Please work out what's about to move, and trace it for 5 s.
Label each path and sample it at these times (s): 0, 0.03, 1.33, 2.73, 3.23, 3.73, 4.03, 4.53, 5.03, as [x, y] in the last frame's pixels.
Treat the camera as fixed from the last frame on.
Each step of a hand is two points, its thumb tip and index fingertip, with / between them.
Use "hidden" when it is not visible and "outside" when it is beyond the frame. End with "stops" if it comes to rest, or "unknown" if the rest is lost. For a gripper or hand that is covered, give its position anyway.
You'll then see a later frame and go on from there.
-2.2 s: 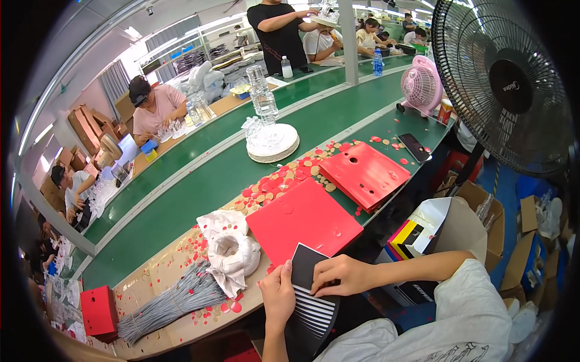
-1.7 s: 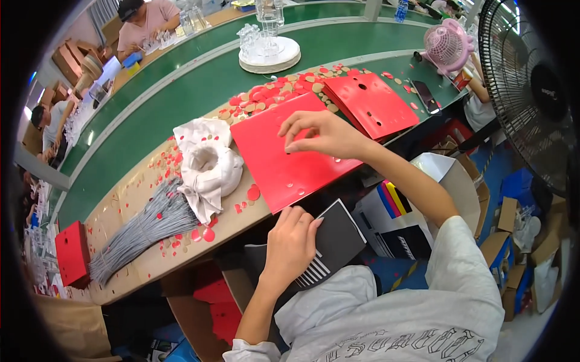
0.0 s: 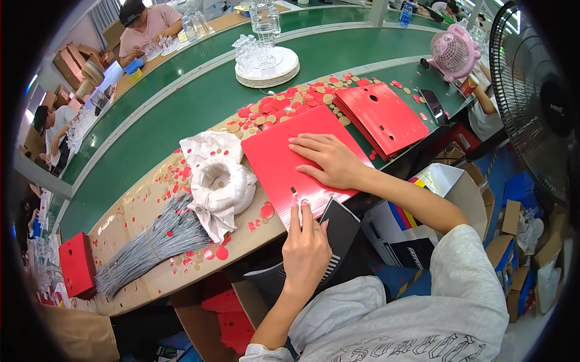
black adhesive pad sheet with white stripes: [330, 249] [329, 249] [325, 247] [333, 255] [343, 261] [346, 260] [323, 249] [317, 252] [316, 254]
glossy red sheet with holes: [299, 165] [299, 165] [299, 165] [311, 128] [386, 112] [373, 119] [380, 114] stops
small black adhesive pad: [293, 190] [293, 190] [293, 190] [302, 153] [387, 121] [374, 127] [376, 127] [381, 127] [389, 127]
left hand: [322, 223]/[308, 218] [322, 223]/[307, 218] [313, 221]/[303, 225] [312, 233]/[305, 234] [311, 232]/[312, 231] [314, 230]/[314, 232] [289, 214]/[287, 230] [285, 208]/[288, 227] [287, 209]/[288, 228]
right hand: [300, 169]/[292, 147] [299, 165]/[292, 144] [282, 149]/[282, 125] [310, 74]/[307, 60] [378, 86]/[371, 75] [367, 93]/[359, 87] [345, 101]/[332, 89] [336, 250]/[327, 248] [331, 257]/[329, 252]

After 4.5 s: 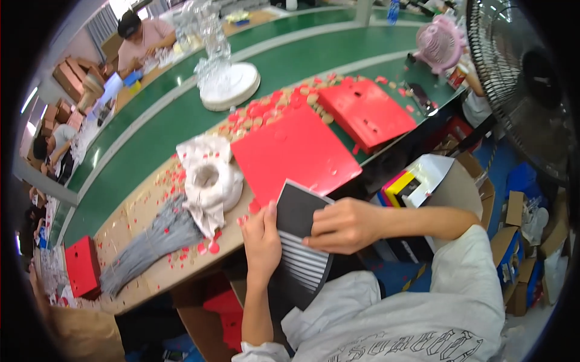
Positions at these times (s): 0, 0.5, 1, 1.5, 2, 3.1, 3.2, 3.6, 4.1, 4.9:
black adhesive pad sheet with white stripes: [301, 244] [300, 246] [320, 254] [323, 252] [317, 246] [315, 238] [318, 244] [311, 250] [318, 251] [322, 250]
glossy red sheet with holes: [294, 154] [294, 154] [294, 154] [294, 154] [294, 154] [294, 154] [294, 154] [294, 154] [292, 156] [309, 97]
small black adhesive pad: hidden hidden [290, 182] [275, 184] [274, 187] [271, 188] [271, 188] [271, 188] [271, 188] [302, 119]
left hand: [269, 203]/[274, 221] [271, 203]/[275, 223] [303, 219]/[301, 224] [305, 223]/[299, 224] [300, 216]/[293, 217] [308, 215]/[297, 215] [316, 215]/[303, 213] [326, 200]/[312, 198] [309, 210]/[299, 209] [299, 232]/[294, 237]
right hand: [319, 242]/[309, 240] [314, 249]/[312, 244] [300, 183]/[302, 179] [279, 181]/[281, 178] [279, 186]/[279, 180] [280, 144]/[273, 127] [286, 136]/[278, 125] [298, 120]/[289, 105] [284, 128]/[255, 110] [308, 54]/[305, 45]

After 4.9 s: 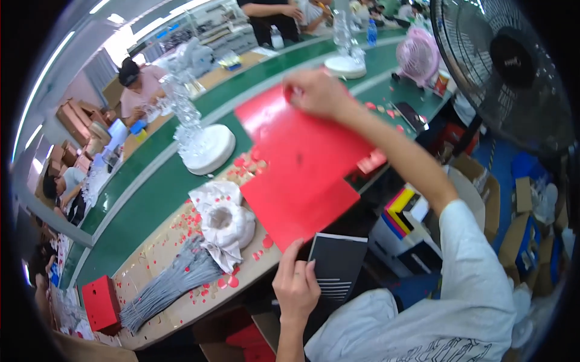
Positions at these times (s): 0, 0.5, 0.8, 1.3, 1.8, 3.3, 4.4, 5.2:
black adhesive pad sheet with white stripes: [333, 273] [323, 277] [314, 277] [303, 264] [305, 274] [323, 273] stops
glossy red sheet with holes: [304, 138] [356, 140] [357, 144] [363, 138] stops
small black adhesive pad: [300, 158] [360, 146] stops
left hand: [310, 260]/[306, 265] [291, 263]/[293, 265] [272, 256]/[276, 267] [273, 231]/[275, 249] [277, 234]/[281, 248] [304, 249]/[298, 249] [312, 249]/[304, 253] [311, 252]/[304, 258]
right hand: [298, 97]/[294, 89] [351, 117]/[346, 113] [349, 125]/[343, 121] [326, 265]/[310, 262] [323, 275]/[318, 270] [284, 224]/[285, 220] [297, 219]/[289, 214] [297, 186]/[288, 175]

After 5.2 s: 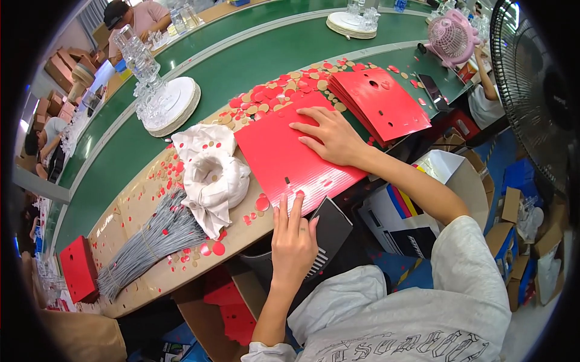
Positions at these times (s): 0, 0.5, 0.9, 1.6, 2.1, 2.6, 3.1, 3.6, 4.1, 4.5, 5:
black adhesive pad sheet with white stripes: [324, 240] [322, 242] [322, 242] [322, 240] [323, 236] [325, 237] [326, 237] [326, 236] [327, 234] [329, 256] [290, 256]
glossy red sheet with holes: [301, 154] [301, 154] [307, 154] [314, 140] [304, 132] [305, 139] [299, 142] [301, 138] [299, 138] [306, 109] [372, 106]
small black adhesive pad: [287, 180] [287, 180] [287, 180] [282, 177] [282, 179] [284, 186] [286, 180] [286, 178] [286, 179] [290, 128] [367, 114]
left hand: [313, 220]/[303, 224] [313, 218]/[301, 220] [310, 215]/[300, 213] [303, 212]/[297, 214] [300, 214]/[296, 217] [307, 215]/[300, 219] [310, 214]/[303, 220] [310, 213]/[303, 217] [311, 210]/[302, 219] [296, 233]/[293, 240] [239, 225]/[245, 247]
right hand: [304, 139]/[295, 124] [295, 132]/[285, 108] [291, 122]/[280, 105] [274, 105]/[266, 91] [261, 98]/[256, 85] [271, 102]/[266, 90] [276, 94]/[274, 84] [279, 94]/[276, 84] [277, 98]/[272, 87] [302, 50]/[299, 39] [371, 82]/[366, 75]

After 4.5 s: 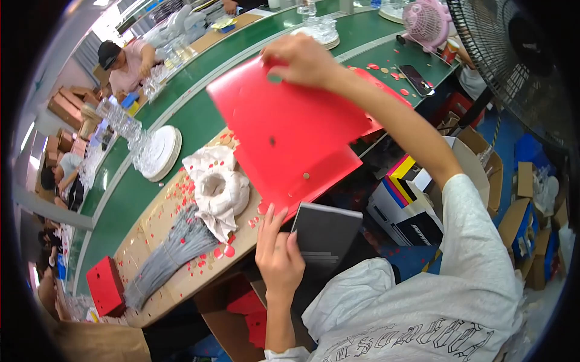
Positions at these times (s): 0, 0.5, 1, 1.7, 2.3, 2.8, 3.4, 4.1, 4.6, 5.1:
black adhesive pad sheet with white stripes: [322, 249] [286, 251] [289, 233] [294, 232] [329, 246] [324, 237] [323, 236] [324, 236] [321, 232] [324, 236]
glossy red sheet with holes: [285, 122] [359, 106] [361, 97] stops
small black adhesive pad: [272, 141] [354, 115] [358, 109] stops
small black adhesive pad: hidden hidden hidden [297, 240] [281, 170] [276, 185] stops
left hand: [288, 230]/[288, 237] [239, 228]/[247, 247] [252, 198]/[259, 216] [259, 185]/[269, 206] [318, 221]/[311, 223] [311, 215]/[301, 220] [311, 213]/[303, 212] [312, 213]/[299, 211] [308, 208]/[299, 211] [311, 213]/[301, 213]
right hand: [273, 71]/[269, 62] [352, 84]/[347, 78] [308, 231]/[289, 229] [323, 238]/[311, 234] [292, 172]/[291, 170] [283, 186]/[284, 182] [289, 165]/[283, 144] [288, 162]/[284, 140] [282, 153]/[277, 134] [282, 155]/[280, 137]

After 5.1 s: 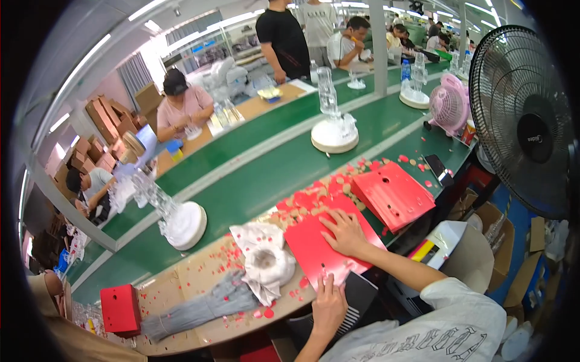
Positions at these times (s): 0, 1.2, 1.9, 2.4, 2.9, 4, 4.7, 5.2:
black adhesive pad sheet with white stripes: [352, 304] [350, 303] [350, 303] [349, 310] [348, 302] [326, 299] [330, 305] [325, 303]
glossy red sheet with holes: [328, 243] [333, 243] [336, 235] [397, 167] [390, 197] stops
small black adhesive pad: [323, 264] [323, 264] [322, 261] [397, 174] [385, 206] [390, 207] stops
left hand: [343, 285]/[334, 285] [341, 283]/[334, 284] [338, 287]/[333, 289] [323, 297]/[324, 297] [320, 285]/[323, 287] [294, 267]/[309, 271] [302, 271]/[316, 279] [294, 267]/[310, 277]
right hand: [322, 234]/[322, 219] [326, 222]/[318, 203] [322, 206]/[320, 195] [389, 141]/[378, 132] [387, 173]/[375, 164] [350, 297]/[349, 293] [354, 309]/[351, 305] [347, 310]/[340, 305]

